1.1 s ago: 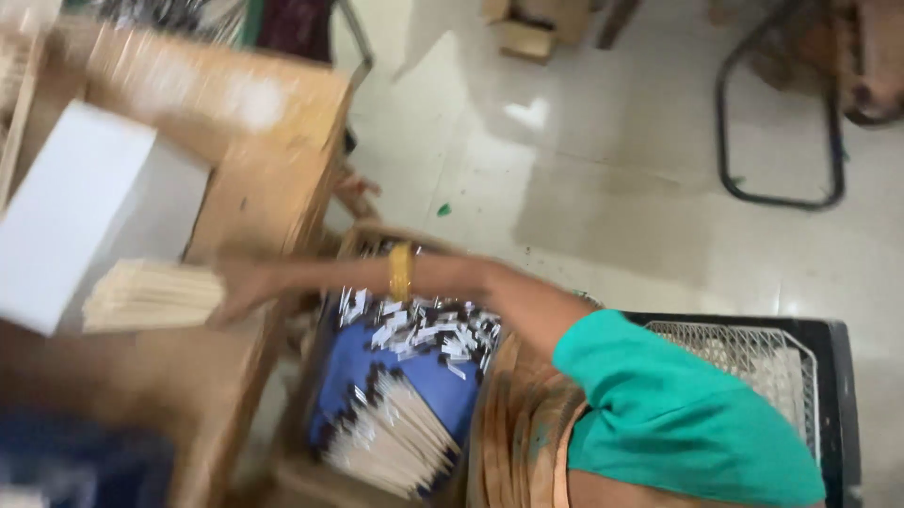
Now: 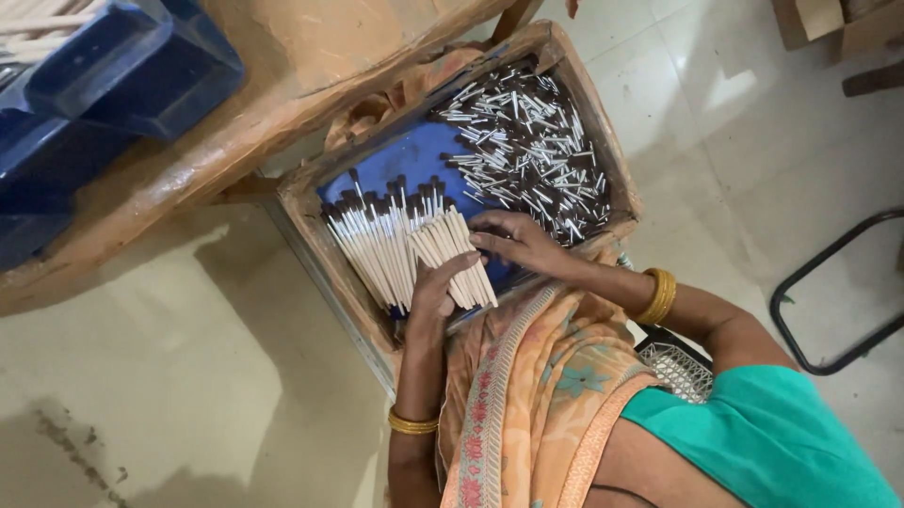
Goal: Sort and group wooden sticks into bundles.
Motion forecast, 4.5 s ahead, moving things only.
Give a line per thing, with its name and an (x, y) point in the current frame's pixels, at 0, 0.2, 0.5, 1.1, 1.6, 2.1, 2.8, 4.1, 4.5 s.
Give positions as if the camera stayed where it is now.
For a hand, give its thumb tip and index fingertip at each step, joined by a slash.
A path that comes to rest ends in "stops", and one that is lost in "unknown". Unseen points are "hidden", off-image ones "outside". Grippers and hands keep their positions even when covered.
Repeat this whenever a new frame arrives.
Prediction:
small bunch of wooden sticks: hidden hidden hidden (488, 234) (513, 278) (521, 273) (530, 262) (496, 237) (513, 232)
left hand: (472, 255)/(460, 229) (476, 258)/(464, 236) (464, 254)/(453, 230) (474, 260)/(462, 241) (468, 259)/(459, 243) (476, 255)/(465, 238) (476, 255)/(469, 242) (484, 272)/(468, 250) (484, 269)/(476, 250)
right hand: (476, 239)/(470, 225) (476, 246)/(468, 231) (500, 265)/(465, 272) (480, 228)/(478, 230) (501, 284)/(464, 277) (504, 273)/(477, 268) (504, 266)/(480, 264) (479, 256)/(486, 254) (495, 246)/(496, 249)

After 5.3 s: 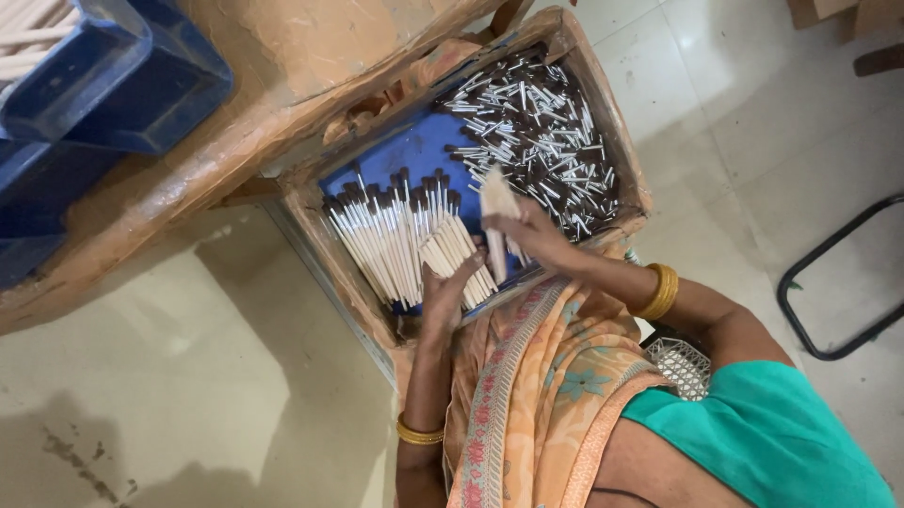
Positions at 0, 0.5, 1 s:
small bunch of wooden sticks: (501, 220) (505, 222) (515, 269)
right hand: (487, 229)/(491, 235) (485, 242)/(495, 230) (517, 288)/(478, 273)

